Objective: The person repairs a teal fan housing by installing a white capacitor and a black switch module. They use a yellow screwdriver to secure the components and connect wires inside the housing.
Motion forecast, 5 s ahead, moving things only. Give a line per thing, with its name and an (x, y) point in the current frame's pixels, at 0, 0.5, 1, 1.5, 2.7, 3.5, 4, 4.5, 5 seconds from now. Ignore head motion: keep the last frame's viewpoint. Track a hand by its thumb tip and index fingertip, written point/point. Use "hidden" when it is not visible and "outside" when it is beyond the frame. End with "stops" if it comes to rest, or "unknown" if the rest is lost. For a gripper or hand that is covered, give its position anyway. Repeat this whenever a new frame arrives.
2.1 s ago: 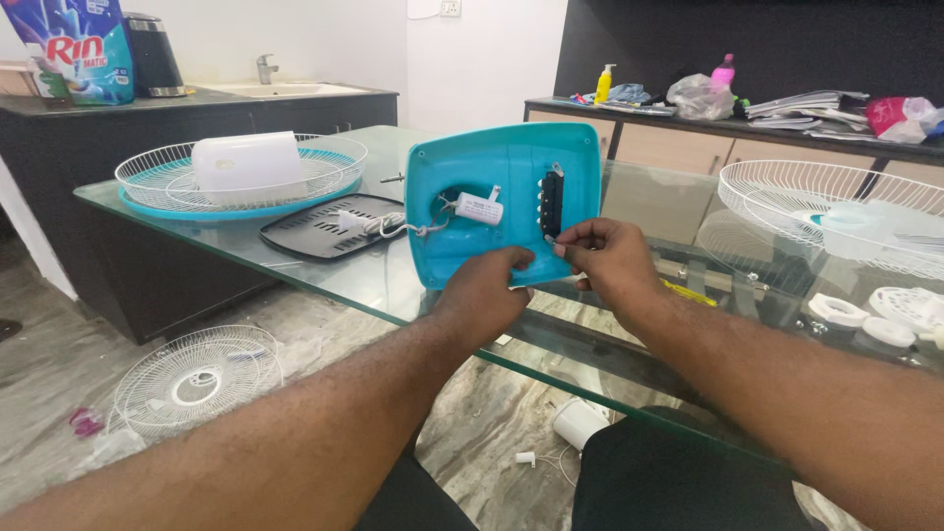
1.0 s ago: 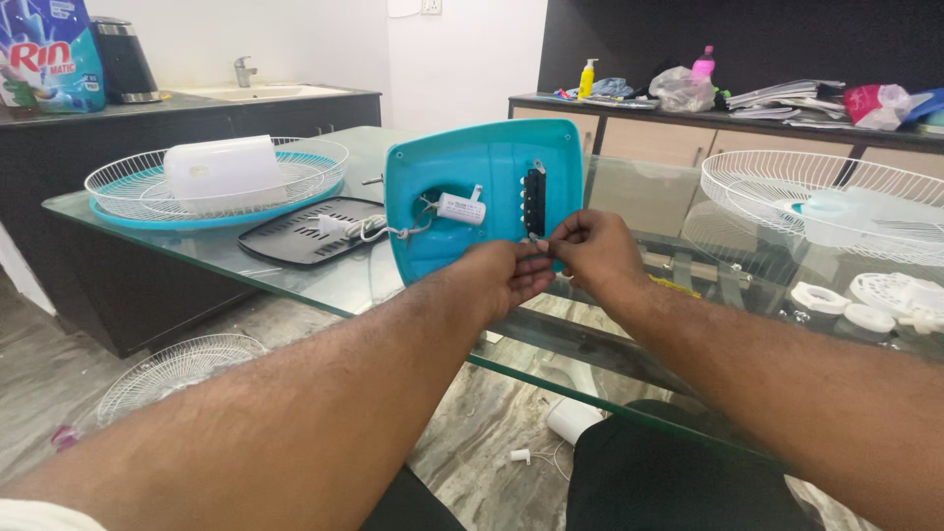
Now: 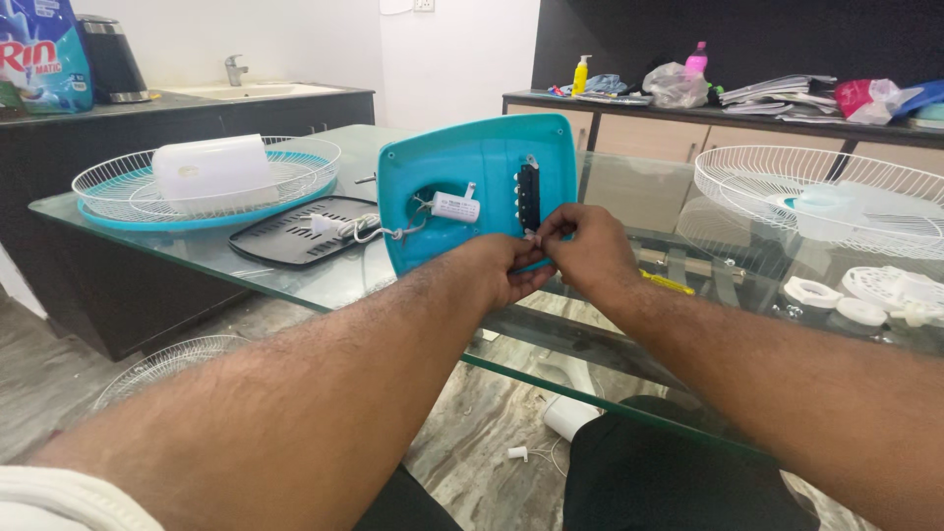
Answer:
yellow screwdriver: (662, 280) (662, 280) (662, 280) hidden hidden hidden (610, 264) (592, 246) (561, 263)
left hand: (534, 238)/(542, 243) (534, 241)/(542, 246) (530, 244)/(538, 248) (528, 245)/(533, 247) (525, 248)/(533, 243) (522, 250)/(524, 244) (522, 249)/(523, 241) (522, 255)/(513, 230) (540, 252)/(541, 261)
right hand: (546, 240)/(542, 238) (547, 246)/(548, 240) (539, 242)/(543, 240) (537, 238)/(542, 240) (539, 238)/(538, 251) (533, 238)/(532, 252) (614, 272)/(636, 246) (599, 264)/(603, 262) (569, 274)/(575, 274)

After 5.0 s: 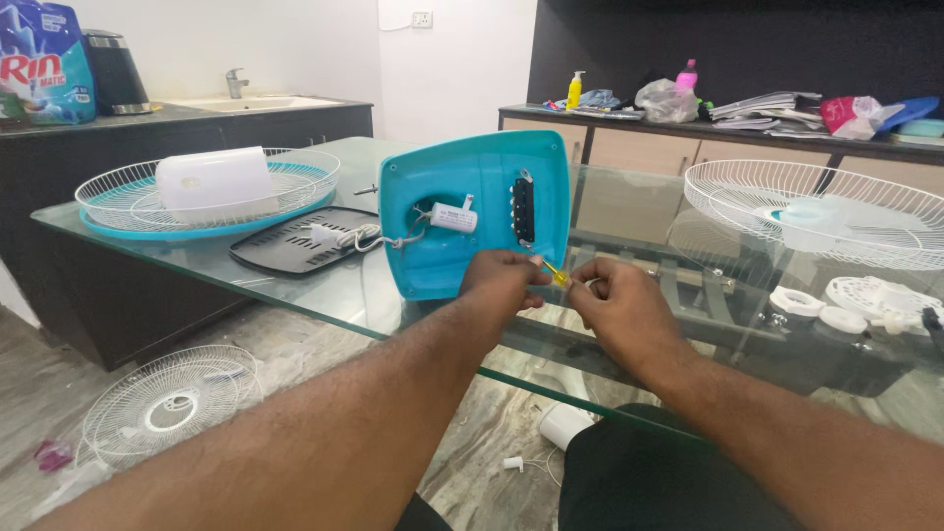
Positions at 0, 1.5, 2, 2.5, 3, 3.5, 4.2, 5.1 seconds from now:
left hand: (540, 264)/(541, 272) (546, 259)/(546, 265) (546, 256)/(544, 267) (552, 255)/(546, 267) (507, 151)/(524, 104) (456, 159)/(506, 127) (468, 166)/(517, 131) (471, 170)/(513, 127)
right hand: (569, 286)/(575, 286) (565, 285)/(573, 279) (569, 282)/(572, 287) (566, 276)/(571, 285) (566, 284)/(576, 277) (568, 267)/(563, 293) stops

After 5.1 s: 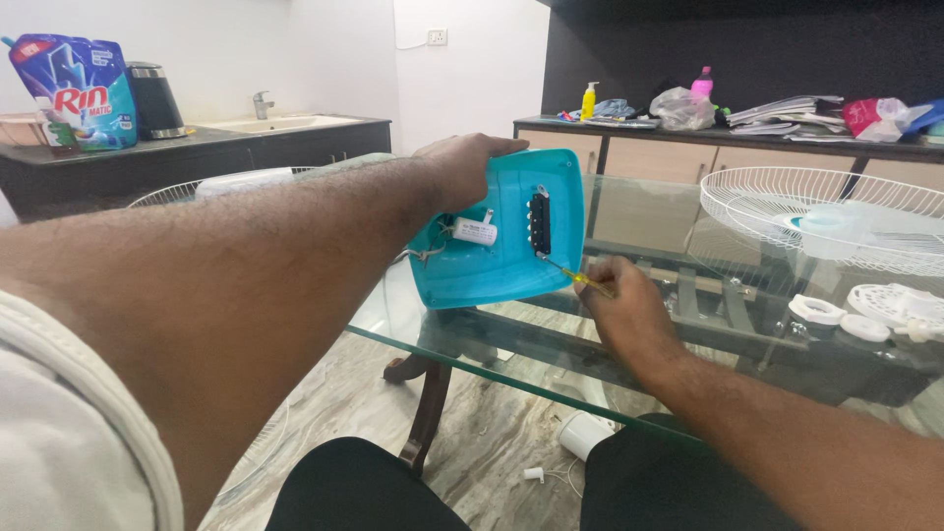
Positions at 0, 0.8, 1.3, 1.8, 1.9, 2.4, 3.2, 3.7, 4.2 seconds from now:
right hand: (578, 282)/(589, 278) (573, 281)/(584, 289) (572, 281)/(577, 301) (582, 285)/(588, 295) (581, 285)/(588, 298) (573, 291)/(581, 295) (573, 291)/(588, 288) (571, 286)/(581, 295) (570, 293)/(574, 312)

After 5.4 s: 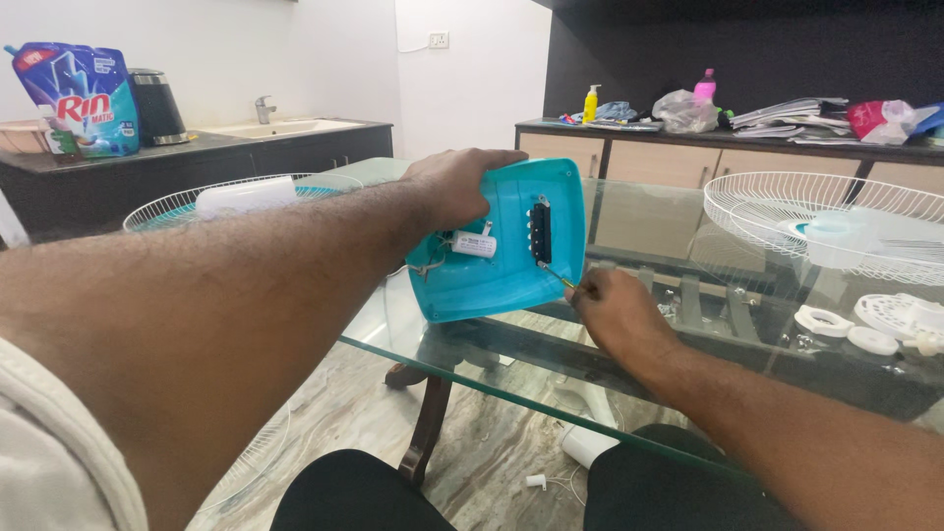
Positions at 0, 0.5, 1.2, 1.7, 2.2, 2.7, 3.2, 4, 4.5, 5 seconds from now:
yellow screwdriver: (569, 283) (565, 277) (568, 277) (565, 279) (563, 275) (564, 275) (566, 278) (691, 274) (691, 282) (694, 281)
left hand: (487, 205)/(522, 157) (490, 198)/(523, 153) (503, 178)/(524, 155) (501, 176)/(522, 156) (501, 174)/(522, 153) (499, 170)/(520, 152) (498, 170)/(519, 154) (490, 177)/(518, 151) (489, 188)/(519, 151) (503, 195)/(512, 154)
right hand: (569, 296)/(582, 311) (570, 287)/(576, 294) (570, 280)/(568, 300) (571, 273)/(553, 287) (563, 279)/(564, 298) (576, 272)/(564, 296) (577, 271)/(555, 280) (674, 290)/(677, 281) (677, 293)/(676, 288) (681, 296)/(686, 294)

